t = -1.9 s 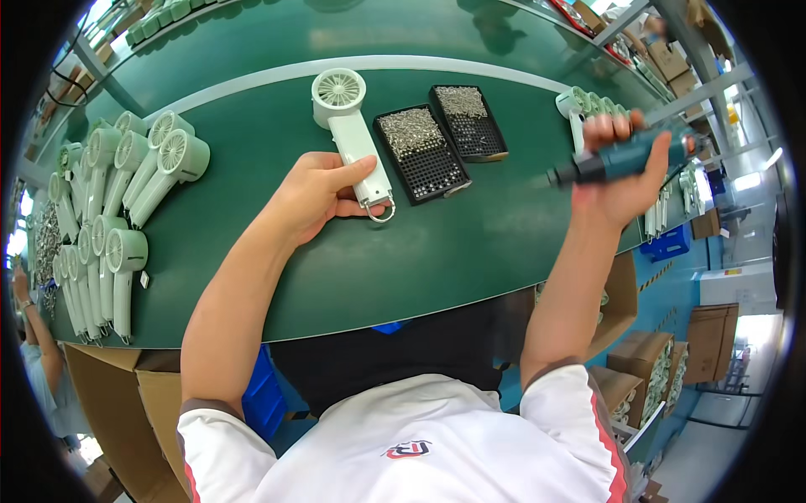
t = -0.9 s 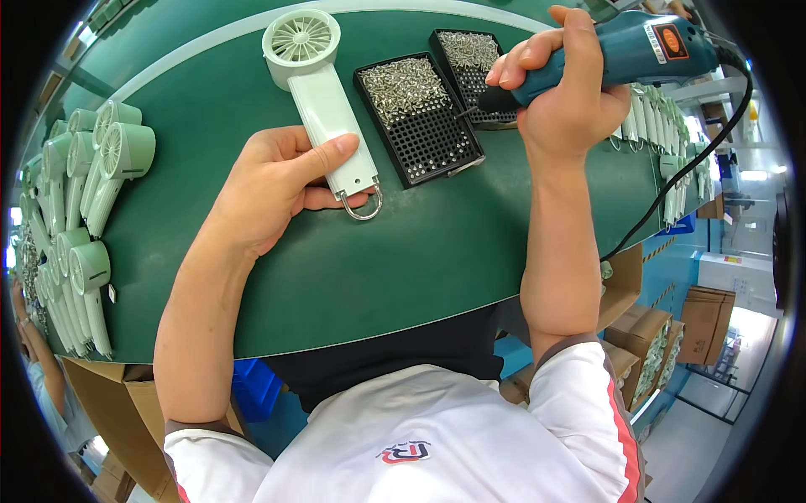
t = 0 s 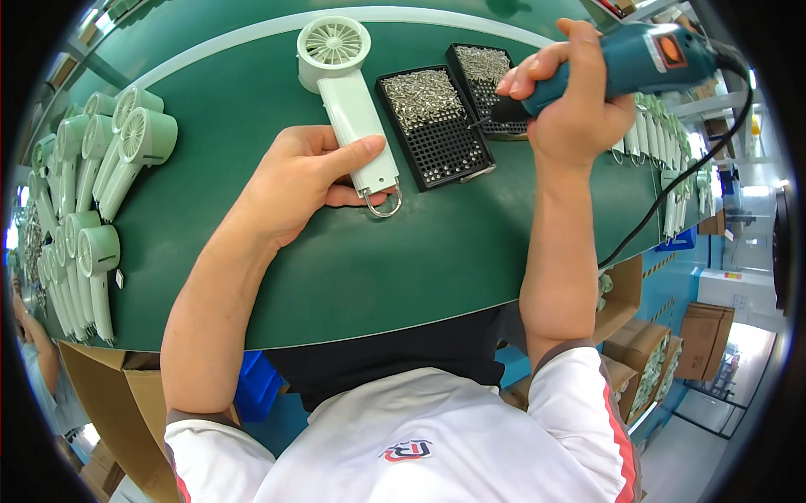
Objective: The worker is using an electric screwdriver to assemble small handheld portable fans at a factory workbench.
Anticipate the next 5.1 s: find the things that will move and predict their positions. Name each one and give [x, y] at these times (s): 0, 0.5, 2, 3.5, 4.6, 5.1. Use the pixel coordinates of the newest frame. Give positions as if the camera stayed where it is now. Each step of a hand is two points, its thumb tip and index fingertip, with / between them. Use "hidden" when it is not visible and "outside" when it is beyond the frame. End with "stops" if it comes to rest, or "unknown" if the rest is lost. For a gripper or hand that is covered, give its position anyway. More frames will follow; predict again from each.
mint green handheld fan: [349, 104] [352, 104] [330, 109] [366, 242] [384, 252] [373, 260]
teal corded electric screwdriver: [602, 70] [589, 130] [613, 114] hidden [552, 240] [595, 143]
left hand: [382, 134]/[380, 154] [389, 138]/[385, 157] [370, 146]/[370, 157] [418, 311]/[354, 265] [354, 231]/[397, 135] [346, 253]/[388, 167]
right hand: [586, 34]/[558, 21] [651, 93]/[536, 9] [577, 85]/[555, 78] [407, 195]/[334, 161] [386, 193]/[346, 159] [562, 154]/[578, 146]

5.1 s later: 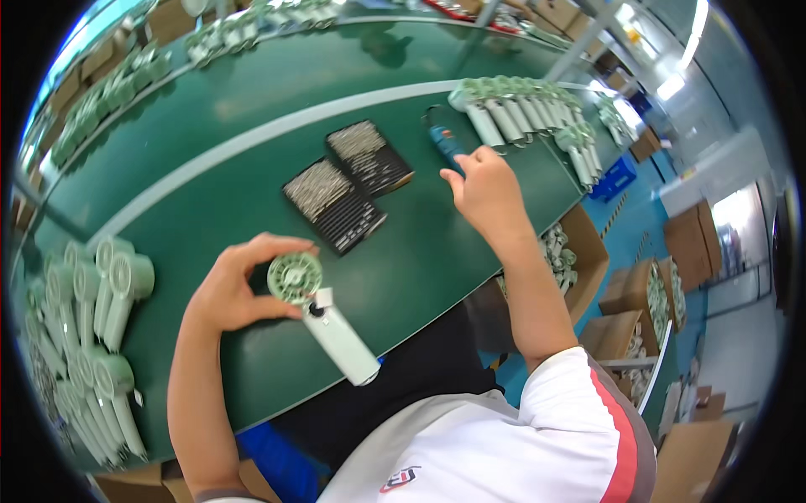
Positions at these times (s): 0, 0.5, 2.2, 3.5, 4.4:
mint green handheld fan: [322, 317] [326, 311] [330, 299] stops
teal corded electric screwdriver: [453, 153] [461, 153] [401, 118] [429, 117] [438, 128]
left hand: [301, 319]/[306, 247] [296, 313]/[303, 247] [310, 302]/[319, 239] [311, 303]/[320, 239] [318, 306]/[319, 230]
right hand: [439, 175]/[450, 162] [454, 168]/[475, 179] [387, 94]/[376, 104] [438, 71]/[410, 77] [476, 81]/[442, 79]

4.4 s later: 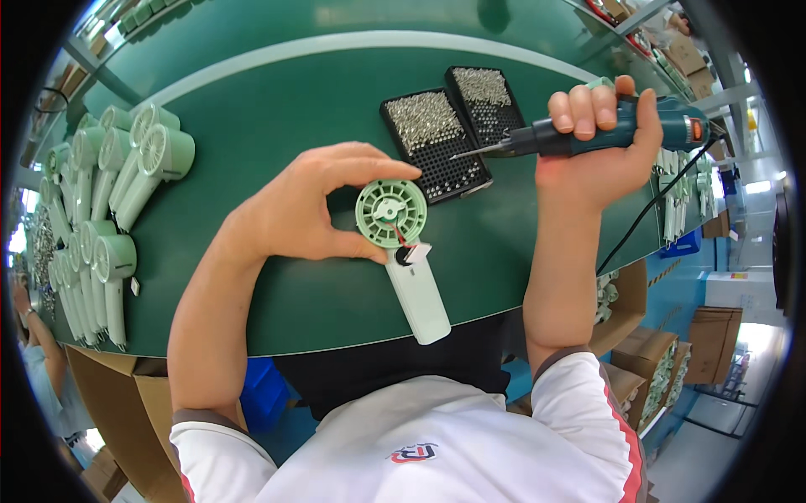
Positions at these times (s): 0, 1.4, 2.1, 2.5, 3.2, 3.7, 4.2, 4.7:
mint green handheld fan: [404, 258] [418, 281] [409, 268] [406, 262] [411, 270] stops
teal corded electric screwdriver: [602, 128] [624, 130] [592, 104] [581, 105] [577, 110] [581, 103] [592, 117] [525, 185]
left hand: [380, 262]/[416, 177] [292, 41]/[309, 9] [360, 261]/[406, 190] [363, 253]/[402, 187] [366, 267]/[414, 189] [378, 258]/[414, 191] stops
right hand: [652, 102]/[622, 79] [637, 100]/[617, 81] [571, 78]/[548, 63] [570, 61]/[545, 62] [541, 76]/[532, 78] [552, 68]/[536, 74] [609, 87]/[563, 69] [647, 97]/[451, 50]

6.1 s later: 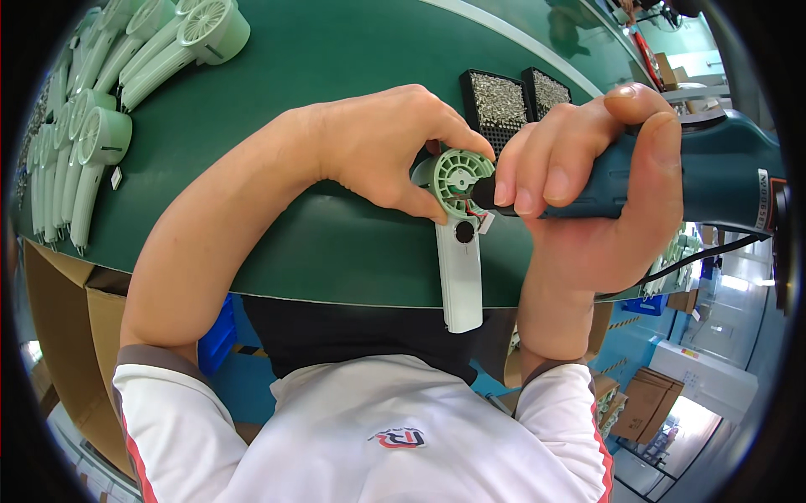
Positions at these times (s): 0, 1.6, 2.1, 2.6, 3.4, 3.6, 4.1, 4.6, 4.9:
mint green handheld fan: [460, 235] [465, 237] [465, 237] [465, 237] [463, 236] [467, 231] [468, 246] [479, 223] [449, 224]
teal corded electric screwdriver: [630, 176] [680, 229] [680, 225] [674, 219] [664, 190] [656, 175] [602, 198] [588, 163] [643, 174]
left hand: [434, 211]/[487, 168] [452, 190]/[463, 175] [451, 187]/[460, 175] [435, 211]/[505, 145] [424, 212]/[491, 164] [431, 208]/[493, 161] [445, 223]/[496, 184] [458, 210]/[493, 166] [426, 205]/[485, 159]
right hand: [680, 140]/[608, 55] [727, 230]/[727, 183] [720, 224]/[716, 167] [713, 209]/[701, 147] [680, 143]/[628, 76] [656, 124]/[607, 65] [560, 152]/[556, 138] [562, 129]/[549, 120] [614, 148]/[589, 114]

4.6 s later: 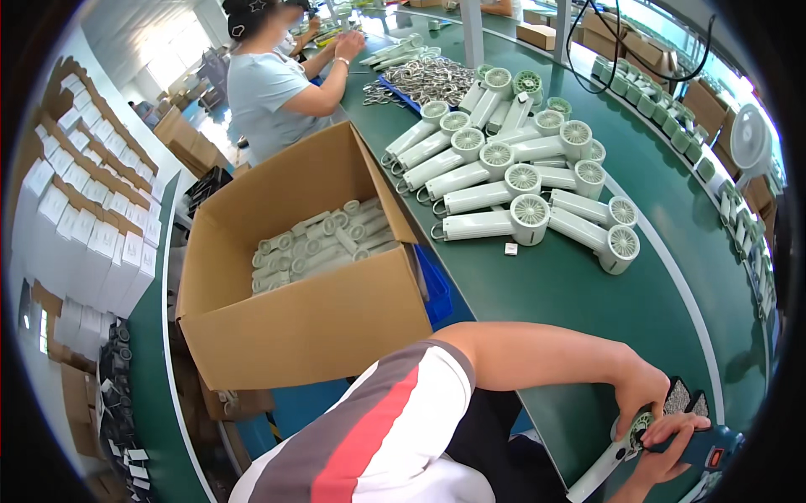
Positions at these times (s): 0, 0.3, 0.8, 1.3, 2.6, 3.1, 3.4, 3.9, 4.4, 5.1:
teal corded electric screwdriver: [686, 445] [703, 447] hidden hidden hidden [711, 462] [711, 458] [709, 455] hidden [712, 463]
left hand: [611, 442]/[642, 432] [606, 426]/[647, 423] stops

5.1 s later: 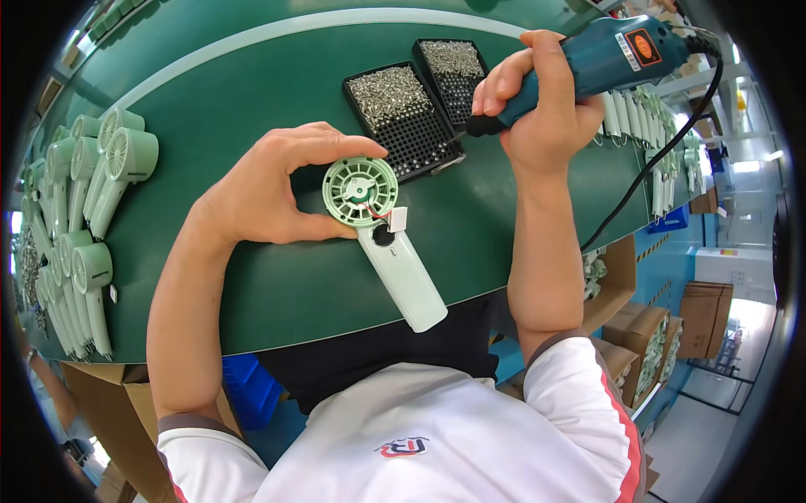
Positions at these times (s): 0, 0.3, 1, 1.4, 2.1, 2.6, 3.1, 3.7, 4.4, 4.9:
teal corded electric screwdriver: [570, 73] [566, 72] [565, 71] [561, 71] [586, 64] [520, 43] [374, 30] [311, 30] [566, 152] [545, 161]
left hand: [348, 227]/[383, 156] [347, 226]/[383, 155] [347, 227]/[383, 155] [349, 229]/[385, 154] [352, 225]/[375, 144] [355, 229]/[369, 144] [342, 234]/[360, 149] [336, 233]/[348, 134] [354, 223]/[382, 143] [358, 224]/[375, 132]
right hand: [548, 44]/[520, 34] [537, 43]/[512, 35] [533, 45]/[510, 41] [518, 44]/[499, 42] [594, 9]/outside outside [292, 58]/[301, 53] [255, 77]/[282, 37] [554, 131]/[548, 142] [529, 171]/[559, 158]

